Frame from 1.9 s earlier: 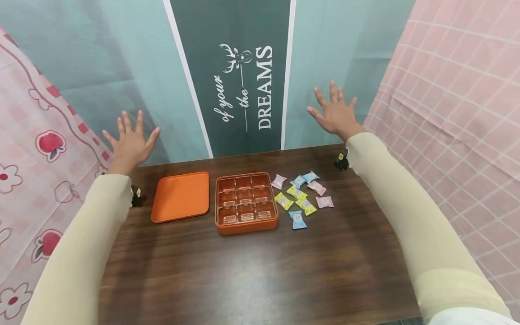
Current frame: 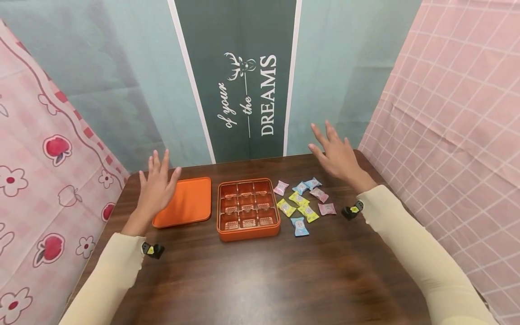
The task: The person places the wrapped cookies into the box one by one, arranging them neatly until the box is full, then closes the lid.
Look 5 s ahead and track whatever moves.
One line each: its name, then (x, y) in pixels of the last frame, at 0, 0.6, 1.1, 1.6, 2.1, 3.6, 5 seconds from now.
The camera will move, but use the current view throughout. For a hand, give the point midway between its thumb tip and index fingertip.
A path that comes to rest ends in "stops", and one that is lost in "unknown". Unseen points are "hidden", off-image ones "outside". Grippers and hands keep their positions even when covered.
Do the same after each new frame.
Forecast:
left hand: (176, 161) (189, 178) (195, 187) (203, 193) (211, 192) (220, 206) unknown
right hand: (319, 136) (320, 151) (320, 163) (319, 174) (313, 189) (312, 216) (315, 213)

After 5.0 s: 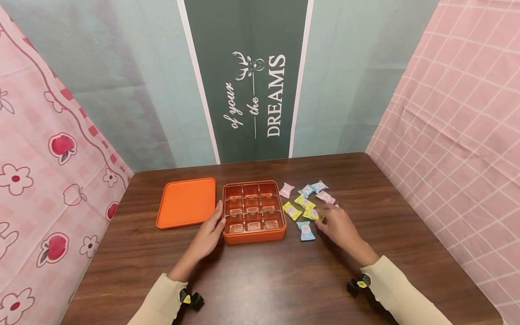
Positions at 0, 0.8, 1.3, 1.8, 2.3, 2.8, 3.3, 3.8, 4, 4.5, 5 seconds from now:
yellow wrapped cookie: (312, 214) (300, 197) (288, 191) (282, 187) (275, 185) (270, 187) (268, 188) stops
right hand: (322, 218) (309, 201) (298, 191) (292, 187) (284, 186) (279, 187) (276, 188) (274, 188) (273, 188) (272, 191) (271, 192)

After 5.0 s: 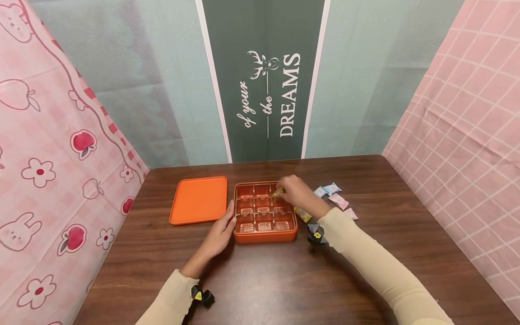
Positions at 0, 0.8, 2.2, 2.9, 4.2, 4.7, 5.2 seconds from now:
right hand: (282, 193) (284, 194) (295, 205) (304, 208) (310, 219) stops

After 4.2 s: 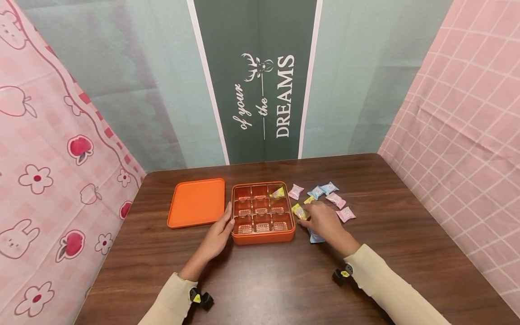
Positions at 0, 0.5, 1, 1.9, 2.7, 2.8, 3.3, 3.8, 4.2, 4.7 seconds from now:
yellow wrapped cookie: (300, 212) (300, 212) (300, 212) (302, 201) (297, 195) (297, 195) (294, 192) (289, 191) (285, 189) (279, 189)
right hand: (307, 218) (309, 218) (310, 217) (314, 205) (309, 198) (308, 198) (305, 195) (300, 193) (295, 192) (289, 190)

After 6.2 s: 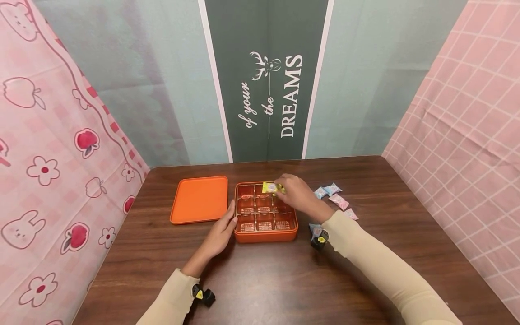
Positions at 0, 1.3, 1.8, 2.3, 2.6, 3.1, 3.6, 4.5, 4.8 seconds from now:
right hand: (280, 189) (273, 193) (272, 194) (269, 196) (269, 196) (269, 195) (276, 192) (294, 183) (296, 185)

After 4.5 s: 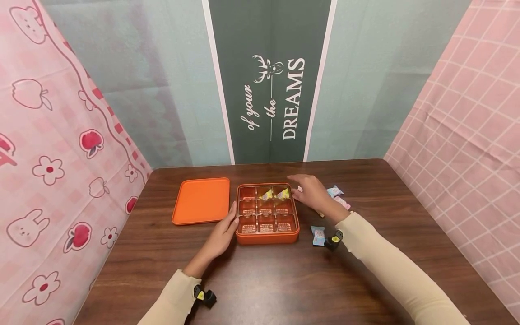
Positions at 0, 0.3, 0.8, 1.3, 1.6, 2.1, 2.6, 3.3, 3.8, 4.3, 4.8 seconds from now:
right hand: (296, 185) (298, 187) (303, 192) (305, 197) (306, 196) (307, 196) (307, 196) (311, 197) stops

